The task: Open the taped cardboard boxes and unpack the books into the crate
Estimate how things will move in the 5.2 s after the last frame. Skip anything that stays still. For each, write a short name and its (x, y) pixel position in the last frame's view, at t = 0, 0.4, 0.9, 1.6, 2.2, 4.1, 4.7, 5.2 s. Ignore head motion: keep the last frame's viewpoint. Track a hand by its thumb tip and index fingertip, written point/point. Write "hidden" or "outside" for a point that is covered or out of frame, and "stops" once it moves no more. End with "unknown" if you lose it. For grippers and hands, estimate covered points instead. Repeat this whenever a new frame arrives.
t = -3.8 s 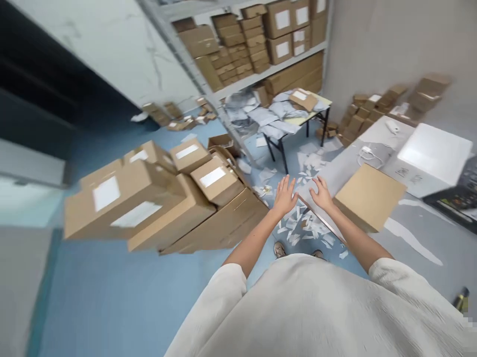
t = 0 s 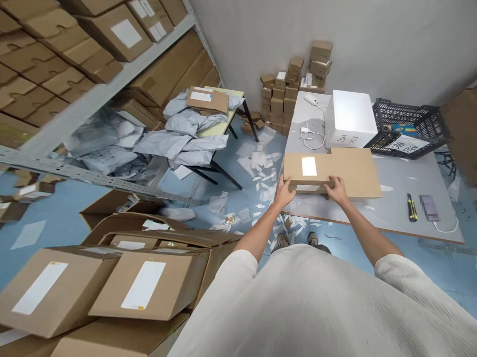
large cardboard box with one white label: (116, 341) (116, 341) (116, 341) (132, 335) (151, 303) (216, 199) (270, 179) (289, 176)
left hand: (294, 190)/(291, 177) (304, 187)/(299, 177) (276, 206)/(268, 194) (172, 343)/(142, 344) outside (224, 264)/(204, 269) (256, 208)/(248, 205) (272, 199)/(266, 192)
right hand: (325, 185)/(327, 178) (335, 185)/(334, 179) (296, 191)/(291, 186) (189, 303)/(176, 296) (165, 347)/(153, 327) (265, 226)/(256, 208) (291, 200)/(291, 191) (306, 197)/(308, 190)

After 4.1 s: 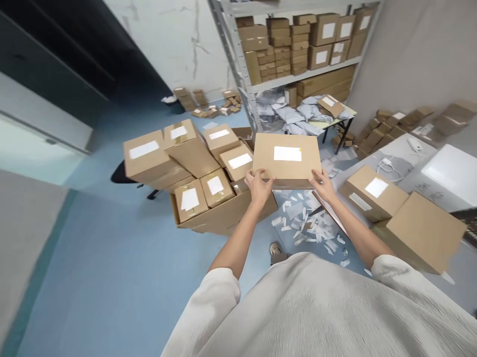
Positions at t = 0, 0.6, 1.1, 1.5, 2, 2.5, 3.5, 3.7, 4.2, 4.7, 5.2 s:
smaller cardboard box with two white labels: (373, 194) (373, 194) (373, 194) (373, 194) (373, 194) (373, 194) (373, 194) (373, 194) (373, 194) (407, 220) (405, 214)
large cardboard box with one white label: (287, 160) (324, 171) (339, 178) (352, 188) (349, 186) (345, 183) (356, 184) (357, 184) (360, 180) (357, 179) (354, 177)
left hand: (273, 178)/(265, 171) (306, 177)/(303, 170) (319, 182)/(319, 174) (328, 192)/(330, 185) (330, 194)/(333, 186) (336, 197)/(336, 187) (338, 196)/(342, 182) (336, 192)/(346, 183) (335, 186)/(347, 182) (360, 200)/(371, 196) (379, 222)/(391, 215)
right hand: (308, 179)/(310, 170) (332, 188)/(336, 187) (344, 197)/(350, 198) (356, 210)/(361, 210) (347, 210)/(352, 207) (355, 201)/(359, 197) (355, 199)/(368, 200) (352, 198)/(366, 200) (351, 196)/(364, 198) (381, 214)/(388, 213) (413, 232)/(418, 229)

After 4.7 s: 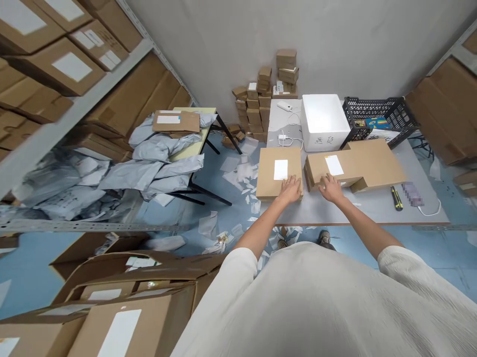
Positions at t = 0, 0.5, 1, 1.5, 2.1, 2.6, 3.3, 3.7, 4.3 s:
wide cardboard box with taped edges and one plain face: (376, 165) (376, 165) (376, 165) (376, 165) (376, 165) (376, 165) (371, 161) (368, 158) (352, 166)
smaller cardboard box with two white labels: (332, 170) (331, 165) (329, 165) (327, 169) (318, 170) (315, 169) stops
left hand: (299, 190)/(302, 178) (324, 191)/(323, 177) (329, 199)/(328, 182) (323, 191)/(327, 181) (303, 200)/(303, 180) (297, 196)/(297, 178) (350, 184)/(352, 172) (362, 190)/(363, 179) (347, 192)/(344, 182)
right hand: (319, 185)/(321, 178) (342, 176)/(341, 169) (335, 171)/(338, 163) (334, 178)/(333, 169) (325, 178)/(324, 167) (321, 175)/(323, 165) (379, 171)/(383, 164) (376, 174)/(380, 165) (369, 180)/(367, 174)

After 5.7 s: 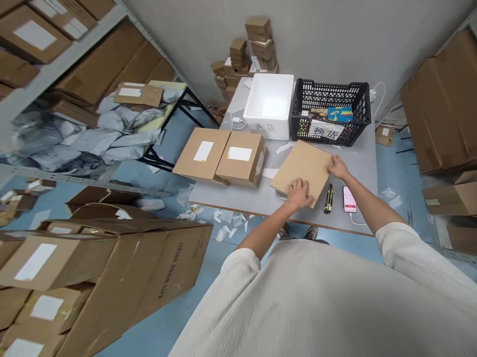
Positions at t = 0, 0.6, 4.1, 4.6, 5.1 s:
left hand: (313, 196)/(307, 182) (302, 198)/(299, 177) unknown
right hand: (326, 168)/(331, 157) (329, 174)/(330, 166) (336, 170)/(336, 165) unknown

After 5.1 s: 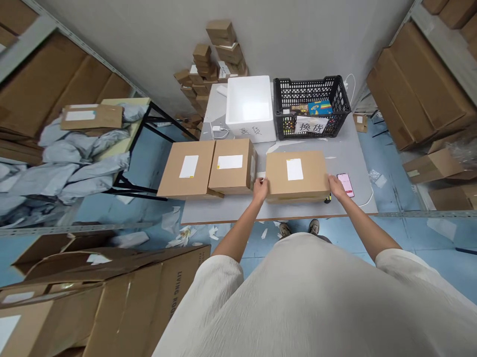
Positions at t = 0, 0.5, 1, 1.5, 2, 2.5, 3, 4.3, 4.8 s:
wide cardboard box with taped edges and one plain face: (297, 175) (298, 179) (299, 176) (299, 164) (299, 167) (287, 163) (282, 162) (298, 159) (290, 159)
left hand: (266, 178)/(265, 179) (271, 173)/(268, 171) (277, 161)/(267, 154) (270, 166)/(264, 163) (301, 174)/(303, 164) (323, 171)/(325, 161) (310, 167)/(310, 157) (287, 168)/(289, 157) (323, 167)/(322, 155)
right hand: (328, 173)/(324, 179) (321, 171)/(323, 166) (321, 159)/(328, 150) (330, 163)/(333, 159) (331, 166)/(328, 162) (329, 162)/(318, 159) (316, 174)/(315, 174) (323, 162)/(326, 156) (334, 149)/(317, 153)

